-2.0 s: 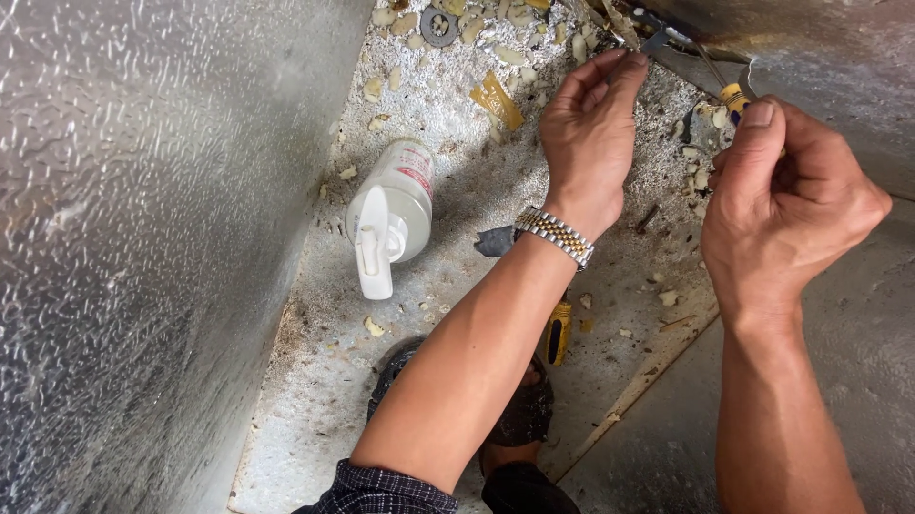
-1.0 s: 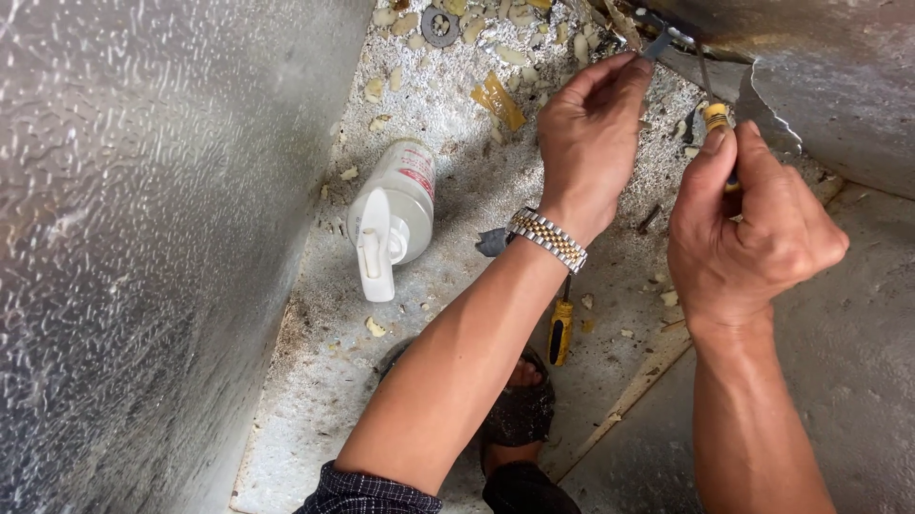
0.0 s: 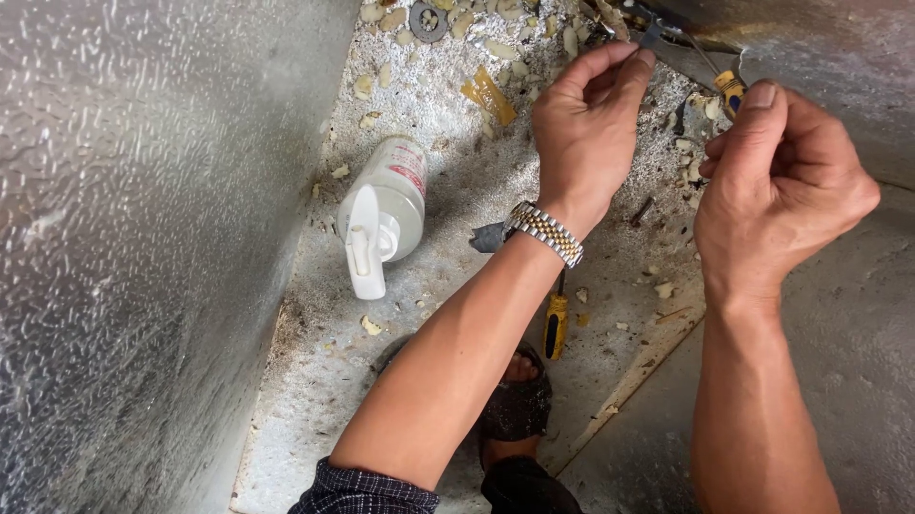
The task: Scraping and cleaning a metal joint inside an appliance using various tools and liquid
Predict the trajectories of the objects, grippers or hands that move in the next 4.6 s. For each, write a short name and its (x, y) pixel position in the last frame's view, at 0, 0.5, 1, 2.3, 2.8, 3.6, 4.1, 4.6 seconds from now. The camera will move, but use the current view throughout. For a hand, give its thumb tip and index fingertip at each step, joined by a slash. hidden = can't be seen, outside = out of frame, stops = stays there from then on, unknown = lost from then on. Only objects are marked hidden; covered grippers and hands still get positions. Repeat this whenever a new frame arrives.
small yellow-handled screwdriver: (726, 83) (726, 88) (721, 230) (709, 229) stops
left hand: (647, 69)/(639, 50) (673, 38)/(676, 53) (676, 53)/(665, 36) (642, 74)/(644, 52) (639, 69)/(640, 64) (653, 42)/(661, 37) (658, 43)/(665, 36) (655, 44)/(659, 48)
right hand: (773, 85)/(738, 106) (764, 95)/(740, 108) (755, 261)/(731, 257) (650, 48)/(643, 60) (654, 49)/(653, 71) (647, 53)/(636, 66) (644, 53)/(633, 68) (645, 56)/(630, 72)

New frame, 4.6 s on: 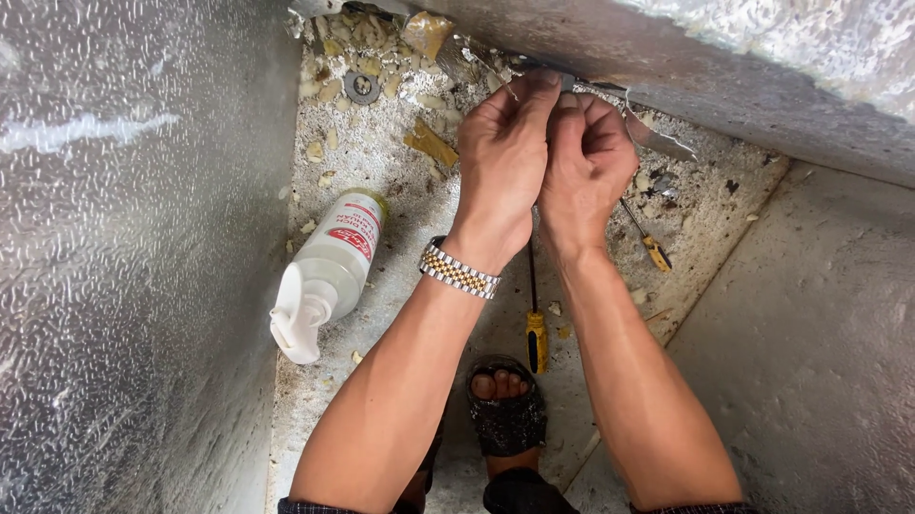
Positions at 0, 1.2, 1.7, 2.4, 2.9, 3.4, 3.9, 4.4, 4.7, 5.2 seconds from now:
narrow gray sandpaper strip: (566, 83) (564, 85) (545, 96) (556, 98) (555, 96) (551, 89) (565, 92) (564, 89) (547, 96) (555, 91)
left hand: (557, 87)/(562, 90) (559, 93)/(562, 85) (536, 120)/(544, 134) (545, 124)/(559, 126) (543, 104)/(558, 102) (537, 116)/(549, 121) (552, 99)/(542, 89) (548, 94)/(552, 98) (526, 116)/(532, 117) (544, 114)/(550, 112)
right hand: (556, 96)/(545, 111) (563, 90)/(550, 108) (566, 84)/(551, 103) (566, 96)/(552, 114) (574, 103)/(560, 122) (561, 116)/(548, 123) (572, 116)/(563, 121) (568, 117)/(559, 119) (563, 92)/(565, 126) (566, 101)/(560, 123)

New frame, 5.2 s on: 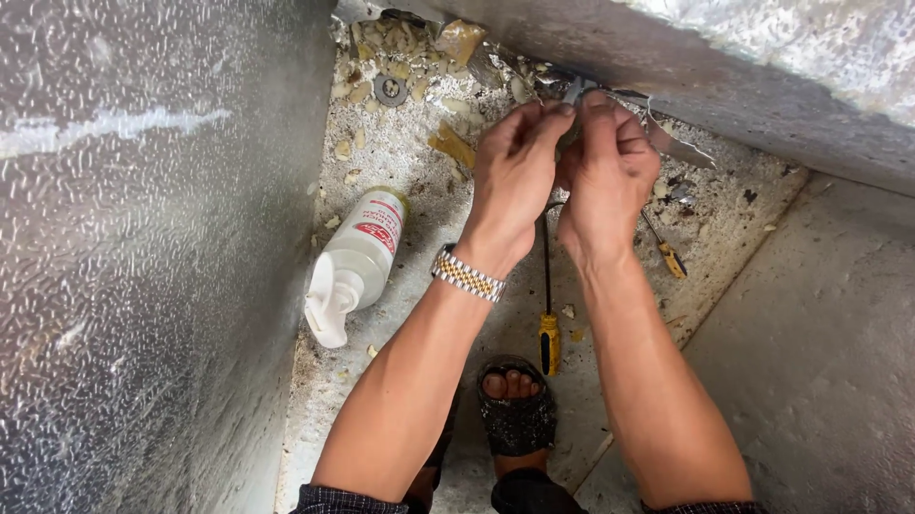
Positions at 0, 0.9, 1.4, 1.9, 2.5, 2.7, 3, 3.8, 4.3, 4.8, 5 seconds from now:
left hand: (563, 115)/(569, 113) (588, 105)/(591, 100) (569, 120)/(573, 119) (579, 92)/(587, 95) (582, 89)/(590, 92) (574, 98)/(583, 101) (585, 96)/(593, 99) (575, 91)/(583, 94) (567, 90)/(575, 95) (580, 90)/(588, 96) (577, 101)/(584, 106)
right hand: (586, 102)/(578, 123) (590, 120)/(591, 162) (580, 117)/(573, 133) (576, 117)/(571, 150) (581, 114)/(573, 144) (584, 103)/(567, 114) (584, 111)/(565, 132) (570, 107)/(562, 133) (572, 110)/(558, 121) (584, 113)/(571, 144) (595, 106)/(581, 135)

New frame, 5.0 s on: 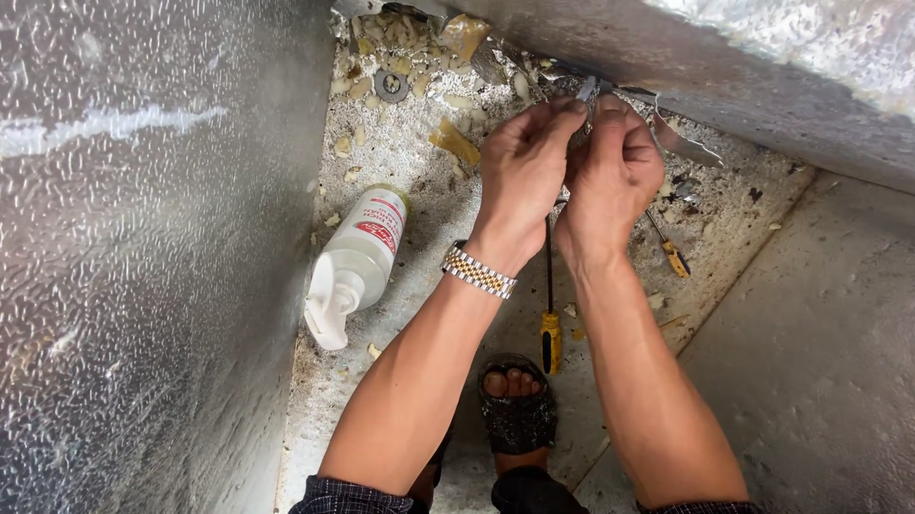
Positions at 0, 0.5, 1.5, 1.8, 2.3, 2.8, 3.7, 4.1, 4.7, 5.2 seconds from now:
narrow gray sandpaper strip: (588, 90) (600, 92) (587, 81) (576, 93) (578, 93) (590, 93) (576, 99) (575, 103) (596, 176) (611, 228)
left hand: (583, 100)/(591, 106) (595, 91)/(602, 97) (587, 96)/(595, 101) (589, 97)/(597, 102) (589, 92)/(597, 101) (599, 97)/(606, 105) (566, 126)/(570, 138) (561, 137)/(569, 134) (576, 353)/(566, 370) (484, 334)/(483, 324)
right hand: (602, 106)/(588, 135) (591, 122)/(578, 154) (589, 106)/(573, 138) (589, 97)/(581, 136) (592, 97)/(576, 118) (602, 103)/(587, 128) (601, 99)/(581, 125) (600, 118)/(573, 147) (583, 224)/(587, 211) (475, 278)/(485, 272)

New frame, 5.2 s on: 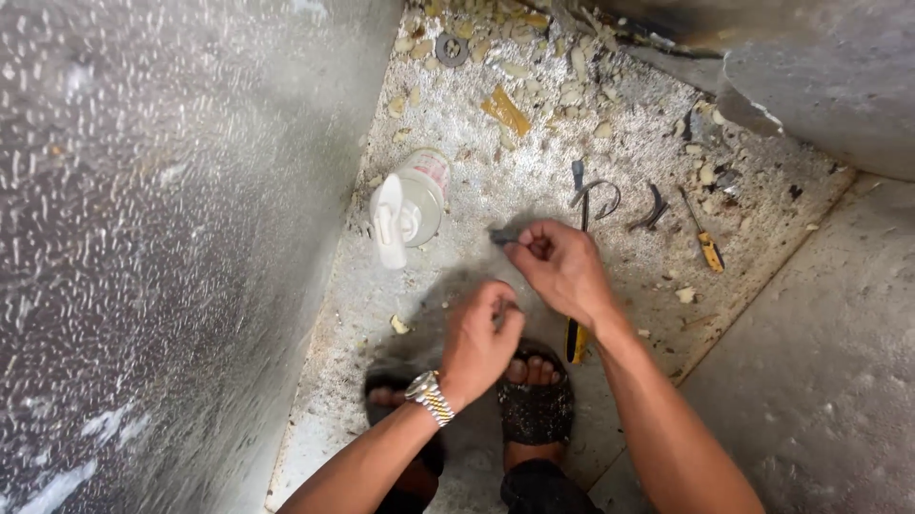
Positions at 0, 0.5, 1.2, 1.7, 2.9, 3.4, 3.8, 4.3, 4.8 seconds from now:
wide gray sandpaper piece: (505, 237) (574, 189) (634, 52) (640, 61) (644, 58) (632, 109) (619, 146) (648, 76) (632, 67)
left hand: (515, 311)/(515, 300) (555, 211)/(573, 224) (602, 468)/(574, 449) (604, 458)/(574, 446) (604, 458)/(578, 444) (604, 452)/(577, 443) (573, 300)/(576, 292) (642, 113)/(656, 106) (628, 89)/(648, 98)
right hand: (510, 255)/(519, 251) (575, 216)/(589, 178) (650, 58)/(625, 96) (654, 60)/(623, 107) (656, 64)/(633, 100) (629, 117)/(622, 165) (618, 152)/(622, 148) (634, 155)/(653, 131) (630, 193)/(631, 181)

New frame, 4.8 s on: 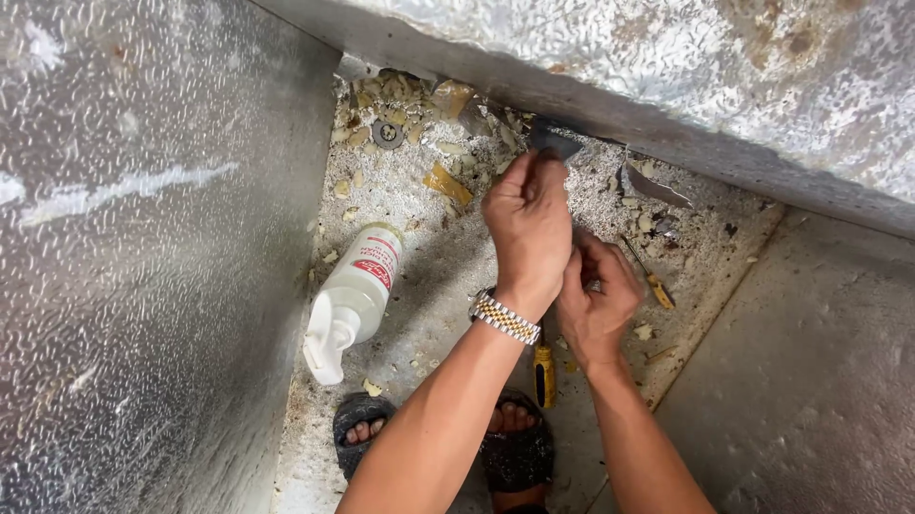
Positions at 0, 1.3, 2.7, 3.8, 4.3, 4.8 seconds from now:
wide gray sandpaper piece: (555, 143) (583, 119) (560, 131) stops
left hand: (555, 160)/(574, 168) (591, 143)/(591, 125) (566, 139)/(576, 138) (570, 513)/(550, 499) (574, 501)/(551, 489) (572, 503)/(550, 489)
right hand: (575, 247)/(575, 235) (553, 342)/(563, 362) (572, 175)/(551, 186) (579, 141)/(572, 148) (572, 142)/(568, 144) (573, 138)/(566, 139)

